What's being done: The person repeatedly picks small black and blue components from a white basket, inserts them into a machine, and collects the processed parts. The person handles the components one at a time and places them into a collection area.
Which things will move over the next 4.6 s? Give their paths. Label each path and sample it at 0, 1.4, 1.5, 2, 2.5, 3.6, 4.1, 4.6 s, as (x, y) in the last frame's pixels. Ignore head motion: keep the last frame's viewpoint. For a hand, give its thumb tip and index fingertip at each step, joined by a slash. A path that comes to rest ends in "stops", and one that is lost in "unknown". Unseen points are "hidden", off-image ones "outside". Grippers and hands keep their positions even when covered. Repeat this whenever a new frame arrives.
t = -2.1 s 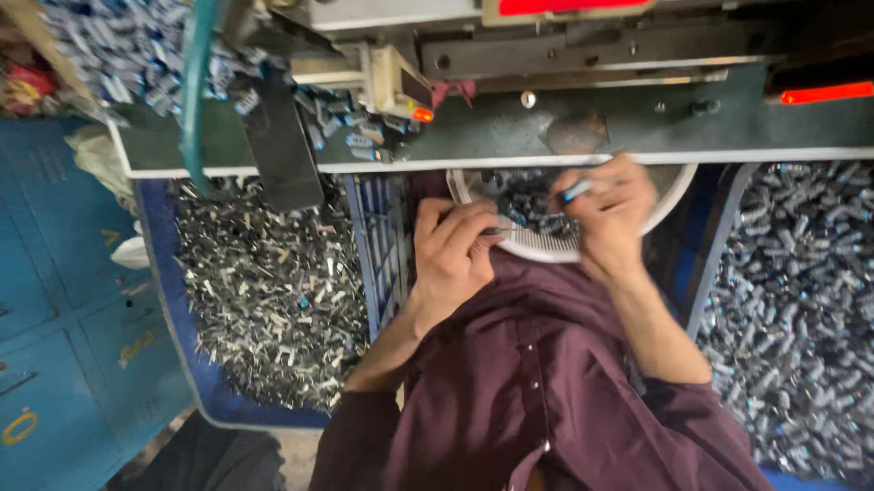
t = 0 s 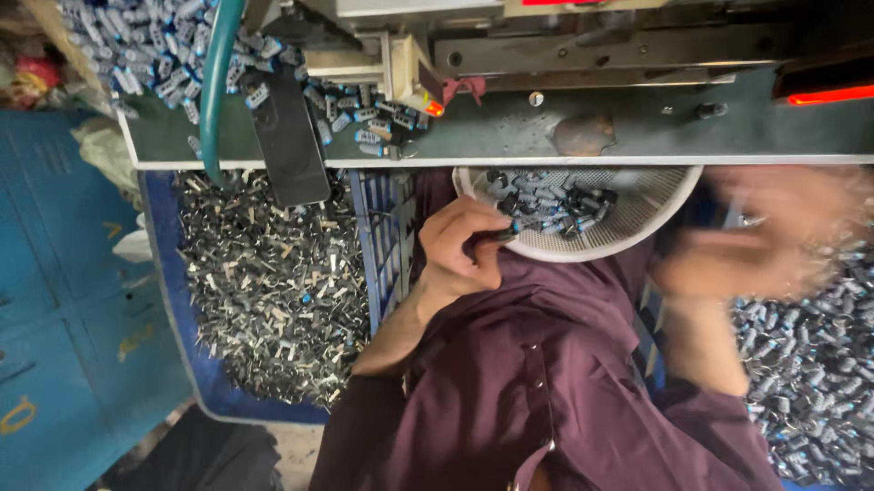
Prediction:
small black and blue component: hidden hidden hidden hidden hidden (495, 216) (465, 223) (474, 220)
left hand: (492, 230)/(501, 220) (529, 206)/(537, 195) (543, 206)/(545, 196) (547, 231)/(543, 219) (528, 237)/(523, 225) (509, 226)/(514, 214) (485, 223)/(484, 226) (496, 222)/(494, 225)
right hand: (633, 237)/(666, 190) (627, 49)/(603, 42) (631, 98)/(619, 75) outside (575, 244)/(590, 211) (634, 29)/(630, 26) unknown

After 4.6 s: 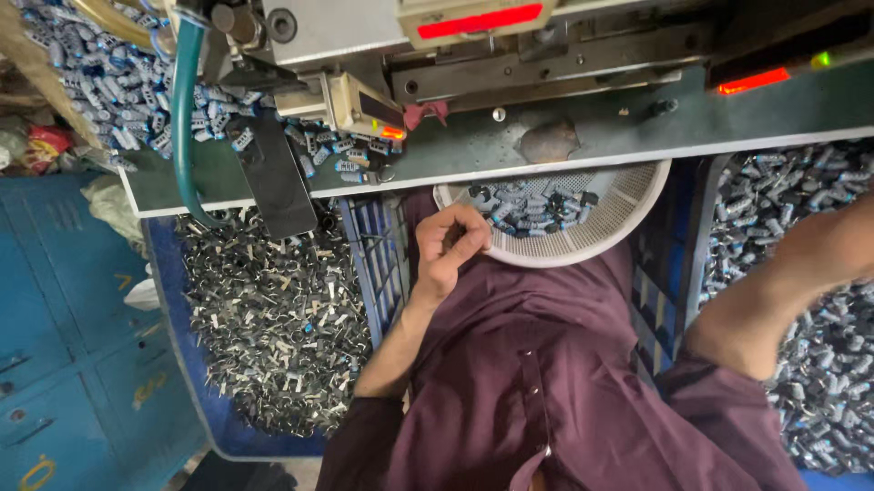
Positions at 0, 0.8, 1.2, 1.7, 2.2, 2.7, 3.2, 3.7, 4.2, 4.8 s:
small black and blue component: (459, 233) (538, 211) hidden hidden hidden hidden hidden hidden hidden hidden
small black and blue component: hidden hidden hidden hidden hidden (513, 231) (500, 224) (497, 226) (495, 221) (510, 221)
left hand: (480, 233)/(478, 236) (463, 290)/(463, 273) (512, 223)/(509, 203) (490, 227)/(484, 206) (496, 222)/(507, 214) (392, 193)/(399, 207) (256, 14)/outside outside outside (253, 170)/(258, 163)
right hand: (801, 158)/(836, 138) (541, 212)/(563, 200) (588, 39)/(578, 47) (730, 141)/(760, 105) (821, 120)/(847, 77) (511, 232)/(511, 219) (505, 243)/(510, 227) (512, 250)/(505, 229) (506, 244)/(501, 225) (502, 232)/(509, 209)

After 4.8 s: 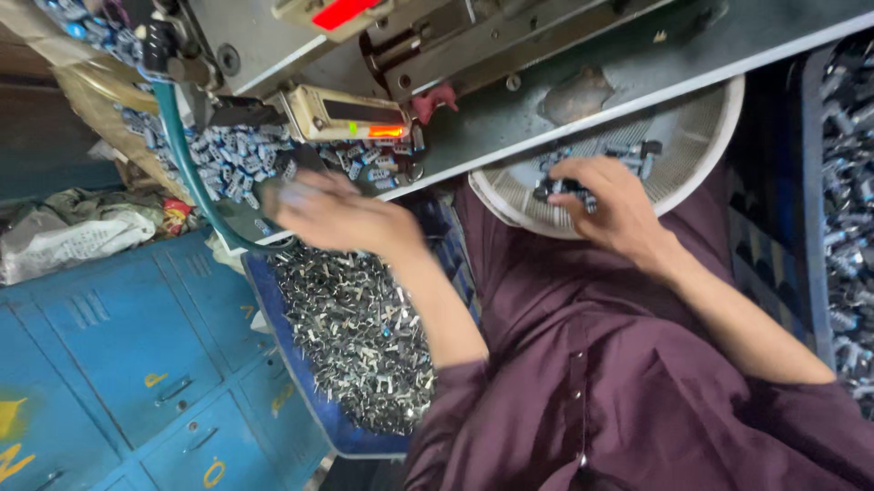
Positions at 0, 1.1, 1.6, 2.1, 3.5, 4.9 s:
left hand: (299, 192)/(303, 185) (593, 192)/(584, 167) (590, 190)/(582, 166) (597, 200)/(588, 179) (558, 212)/(546, 190) (555, 233)/(547, 208)

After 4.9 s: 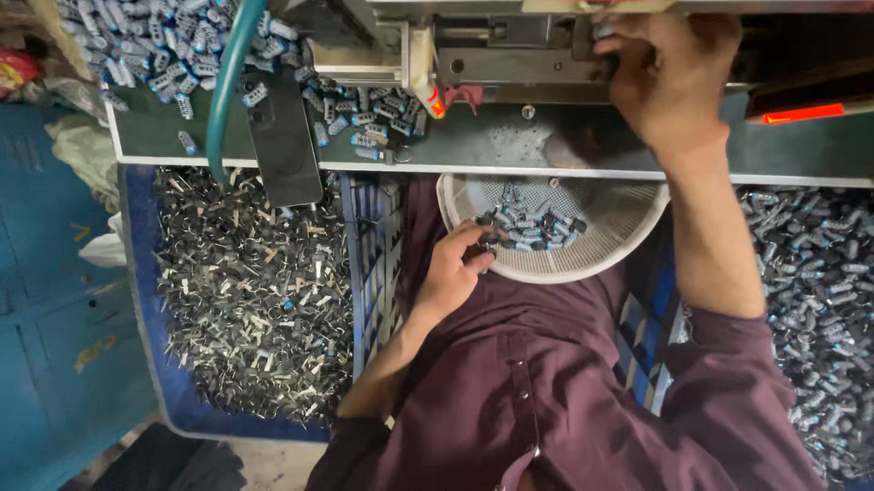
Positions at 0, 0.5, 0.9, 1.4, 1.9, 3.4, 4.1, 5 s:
white plastic mesh basket: (553, 215) (553, 215) (553, 215) (553, 215) (554, 196) (553, 221) stops
small black and blue component: (482, 244) (470, 235) (470, 235) (531, 270) hidden hidden hidden hidden
small black and blue component: hidden hidden hidden hidden hidden (561, 252) (559, 212) hidden
left hand: (492, 260)/(493, 236) (487, 247)/(482, 238) (487, 248)/(482, 239) (477, 270)/(454, 244) (517, 269)/(540, 266) (496, 289)/(500, 269) (501, 245)/(495, 234) (488, 239)/(488, 228)
right hand: (632, 37)/(621, 30) (815, 155)/(845, 127) unknown

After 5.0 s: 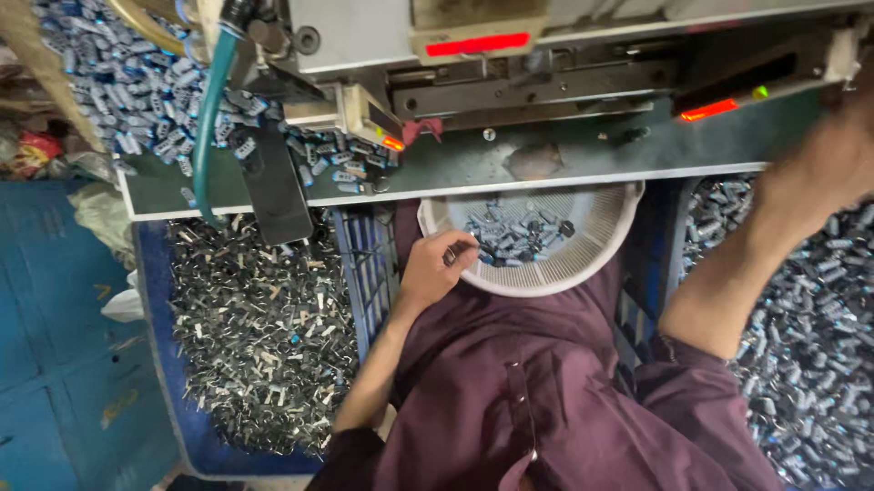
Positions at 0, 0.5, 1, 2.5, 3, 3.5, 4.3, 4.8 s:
small black and blue component: hidden hidden hidden (467, 262) (460, 252) (457, 250) (506, 245) hidden
left hand: (476, 254)/(475, 243) (493, 214)/(483, 213) (534, 244)/(542, 224) (465, 246)/(478, 261) (454, 238)/(462, 248) (460, 239)/(467, 248) (481, 258)/(492, 244) (480, 271)/(481, 264)
right hand: (827, 75)/(832, 38) (827, 143)/(798, 132) (582, 226)/(586, 225) (568, 59)/(547, 68) unknown

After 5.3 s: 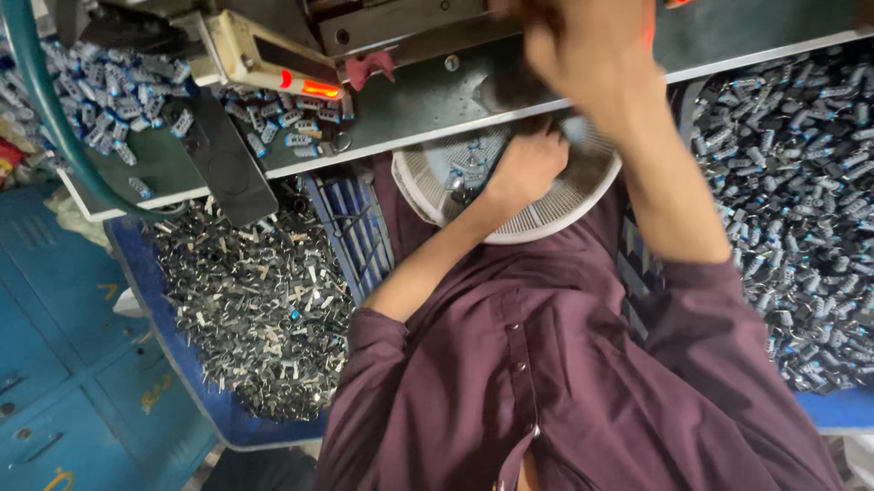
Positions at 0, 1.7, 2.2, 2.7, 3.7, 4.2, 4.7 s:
small black and blue component: hidden (473, 194) (522, 188) (508, 87) hidden hidden hidden
small black and blue component: hidden (448, 206) (466, 212) (460, 223) (446, 208) (456, 198) (484, 196)
left hand: (555, 152)/(560, 147) (490, 198)/(484, 181) (507, 212)/(503, 197) (482, 230)/(480, 214) (463, 217)/(458, 203) (478, 207)/(472, 189) (476, 199)/(467, 186)

